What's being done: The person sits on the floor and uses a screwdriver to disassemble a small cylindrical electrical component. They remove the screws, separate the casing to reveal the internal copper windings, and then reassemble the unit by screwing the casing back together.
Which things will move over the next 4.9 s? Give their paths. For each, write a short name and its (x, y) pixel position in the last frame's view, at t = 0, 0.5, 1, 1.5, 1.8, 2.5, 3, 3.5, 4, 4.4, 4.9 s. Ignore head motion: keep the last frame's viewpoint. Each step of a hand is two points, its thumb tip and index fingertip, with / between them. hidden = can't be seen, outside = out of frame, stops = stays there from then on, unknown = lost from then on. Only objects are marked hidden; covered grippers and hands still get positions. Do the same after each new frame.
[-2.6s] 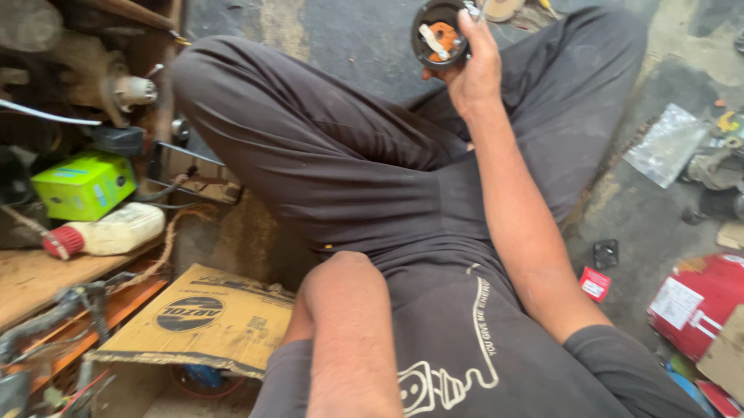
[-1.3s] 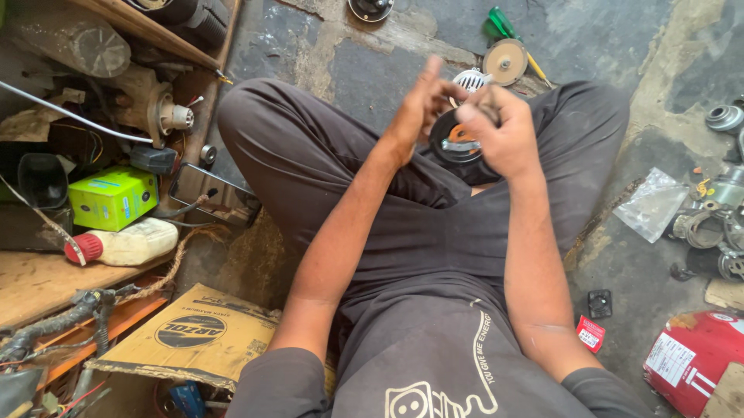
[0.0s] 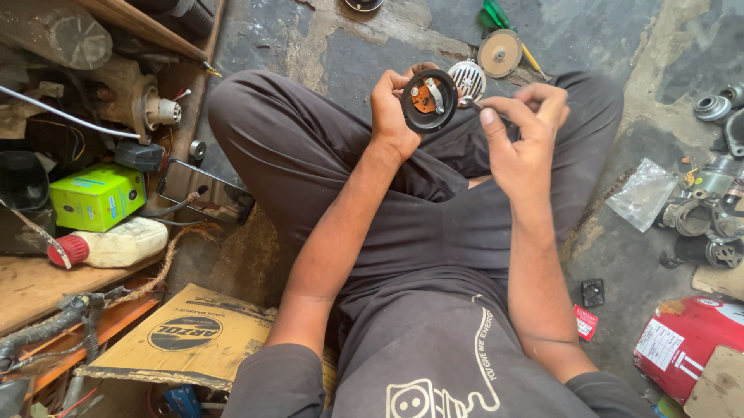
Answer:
round black horn casing with copper coil: (429, 100) (433, 103) (441, 105) (443, 108) (443, 110) (432, 122) (435, 119) (446, 115) (444, 120) (441, 105) (446, 122)
small silver wrench: (478, 104) (464, 131) (439, 128) (443, 126) (442, 131) (463, 132) (472, 141) (446, 139) (477, 129) (461, 119) (459, 120)
left hand: (406, 78)/(434, 66) (418, 72)/(432, 74) (430, 82)/(441, 81) (432, 84)/(442, 82) (434, 88)/(446, 85) (438, 94)/(445, 105) (431, 92)/(446, 97) (436, 96)/(448, 94) (447, 97)/(456, 106) (445, 98)/(451, 97) (450, 102)/(456, 104)
right hand: (486, 114)/(488, 105) (472, 126)/(465, 119) (446, 128)/(445, 120) (450, 124)/(445, 120) (449, 126)/(447, 124) (459, 133)/(462, 121) (476, 133)/(467, 136) (458, 126)/(445, 130) (473, 129)/(475, 121) (464, 121)/(462, 121) (460, 119)/(454, 122)

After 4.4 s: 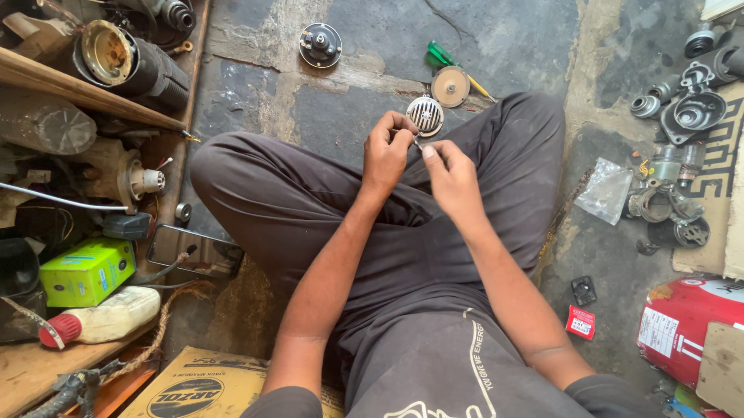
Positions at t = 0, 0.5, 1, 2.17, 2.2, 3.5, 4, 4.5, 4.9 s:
round black horn casing with copper coil: (403, 139) (411, 153) (409, 140) (404, 144) (404, 145) (395, 140) (401, 142) (405, 140) (426, 155)
small silver wrench: (422, 149) (426, 148) (429, 139) (430, 139) (428, 141) (422, 138) (420, 133) (448, 133) (426, 128)
left hand: (405, 133)/(411, 131) (411, 135)/(416, 136) (403, 127)/(410, 129) (390, 123)/(398, 119) (390, 124)/(397, 118) (383, 119)/(393, 114) (380, 113)/(388, 115) (386, 119)/(394, 115) (433, 146)/(430, 140)
right hand: (425, 150)/(424, 151) (423, 149)/(418, 152) (416, 140)/(420, 140) (408, 134)/(412, 129) (409, 134)/(411, 128) (403, 131)/(402, 122) (402, 128)/(412, 127) (447, 119)/(440, 121) (425, 128)/(414, 129)

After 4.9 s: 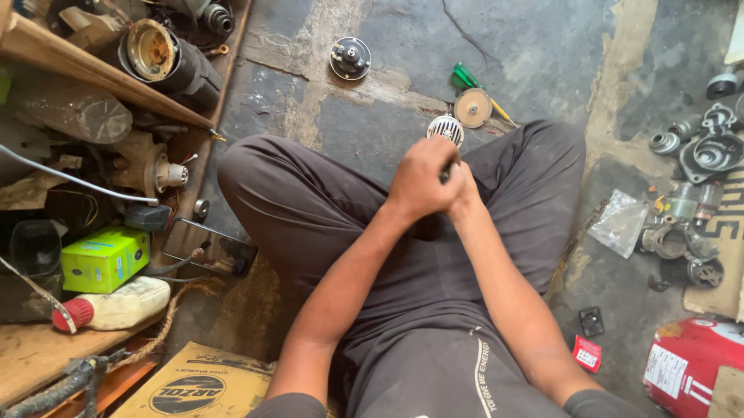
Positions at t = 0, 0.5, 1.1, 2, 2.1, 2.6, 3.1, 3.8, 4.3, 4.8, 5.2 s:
round black horn casing with copper coil: (445, 173) (373, 137) (388, 129) (424, 152) (432, 148) (439, 155) (436, 156) (441, 164) (432, 164) (431, 172) (436, 175)
small silver wrench: (447, 147) (427, 140) (419, 122) (407, 95) stops
green and yellow screwdriver: (485, 95) (485, 95) (485, 95) (554, 93) (557, 139) (542, 177) (537, 177) (517, 176) (508, 183) (510, 189) (512, 191)
left hand: (453, 166)/(450, 159) (355, 121)/(371, 118) (387, 118)/(380, 113) (421, 143)/(420, 141) (432, 149)/(426, 141) (444, 154)/(432, 149) (444, 152)/(432, 148) (446, 162)/(436, 148) (439, 153)/(429, 151) (440, 156)/(431, 160) (443, 163)/(437, 162)
right hand: (443, 146)/(432, 147) (416, 110)/(408, 120) (418, 86)/(421, 67) (579, 99)/(640, 73) (590, 140)/(654, 129) (568, 187)/(622, 193) (560, 186)/(612, 189) (530, 184)/(569, 180) (522, 195)/(557, 194) (533, 188)/(547, 193) (529, 207)/(540, 194)

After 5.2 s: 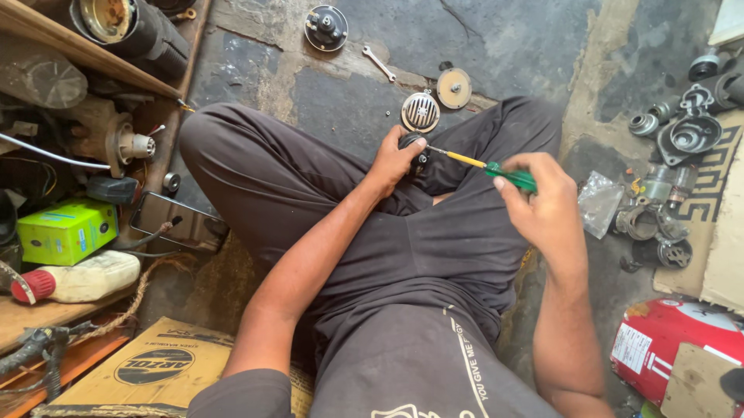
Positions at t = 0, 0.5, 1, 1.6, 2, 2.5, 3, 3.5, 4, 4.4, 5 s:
green and yellow screwdriver: (485, 167) (556, 326) (560, 260) (504, 209) (489, 200) (481, 193) (488, 190) (487, 195) (486, 193) (486, 184) (489, 187)
left hand: (423, 141)/(416, 139) (424, 147)/(420, 141) (428, 147)/(425, 138) (435, 149)/(431, 143) (433, 149)/(428, 148) (431, 145)/(428, 143) (431, 148)/(424, 145) (429, 152)/(422, 147) (434, 146)/(428, 129) stops
right hand: (500, 183)/(511, 170) (497, 374)/(475, 343) (513, 233)/(486, 264) (526, 223)/(526, 212) (507, 211)/(507, 203) (500, 204)/(496, 192) (500, 197)/(489, 196) (508, 223)/(497, 194) (496, 190)/(476, 200) (492, 200)/(494, 180) (492, 197)/(496, 189)

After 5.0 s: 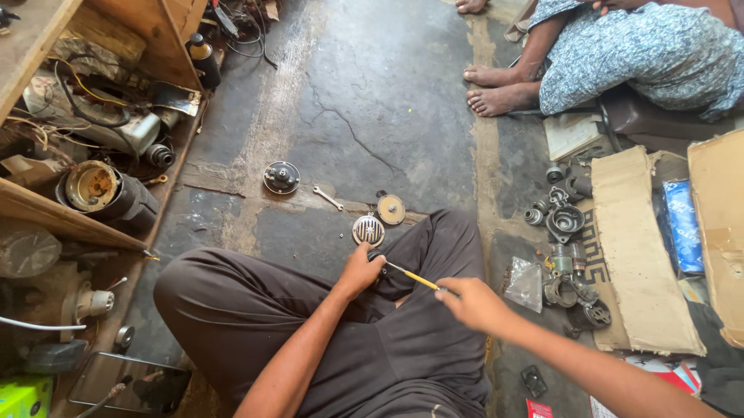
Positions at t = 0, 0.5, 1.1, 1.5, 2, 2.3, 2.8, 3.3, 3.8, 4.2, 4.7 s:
green and yellow screwdriver: (437, 288) (442, 283) (441, 283) (438, 287) (438, 273) (438, 282) (450, 288) (436, 287) (441, 275) (438, 282) (442, 282)
right hand: (441, 296)/(442, 288) (449, 277)/(438, 287) (443, 277)/(442, 268) (443, 293)/(440, 288) (446, 268)/(437, 271) (438, 292)/(435, 276) (458, 280)/(445, 286) (442, 290)/(438, 289) (451, 264)/(441, 272) (441, 292)/(436, 277) (450, 281)/(440, 282)

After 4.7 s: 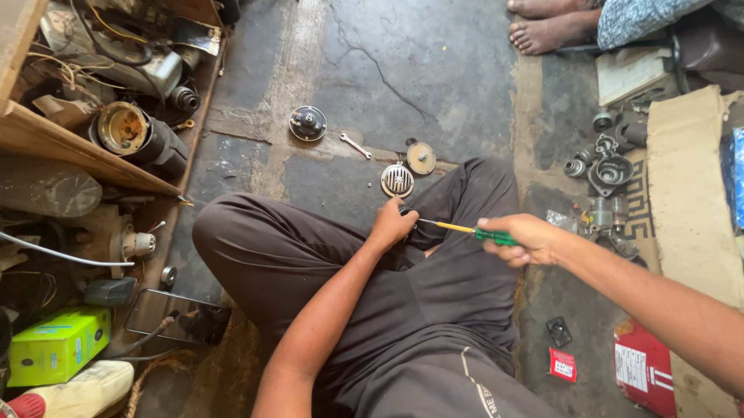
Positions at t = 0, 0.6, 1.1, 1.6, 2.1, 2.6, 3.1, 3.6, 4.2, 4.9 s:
green and yellow screwdriver: (473, 231) (472, 228) (470, 237) (465, 232) (470, 232) (467, 207) (453, 210) (456, 207) (458, 210) (459, 215)
left hand: (415, 210)/(402, 198) (413, 211)/(403, 199) (410, 215)/(403, 210) (409, 216)/(403, 211) (409, 217)/(404, 216) (410, 206)/(407, 202) (409, 203)/(407, 200) (409, 201)/(406, 198) (406, 205)/(405, 203) (405, 206)/(403, 206)
right hand: (482, 229)/(471, 231) (487, 228)/(478, 222) (482, 250)/(477, 234) (475, 247)/(476, 235) (479, 244)/(477, 235) (479, 200)/(487, 187) (462, 212)/(469, 200) (469, 211)/(470, 201) (472, 214)/(477, 204) (471, 216)/(478, 211)

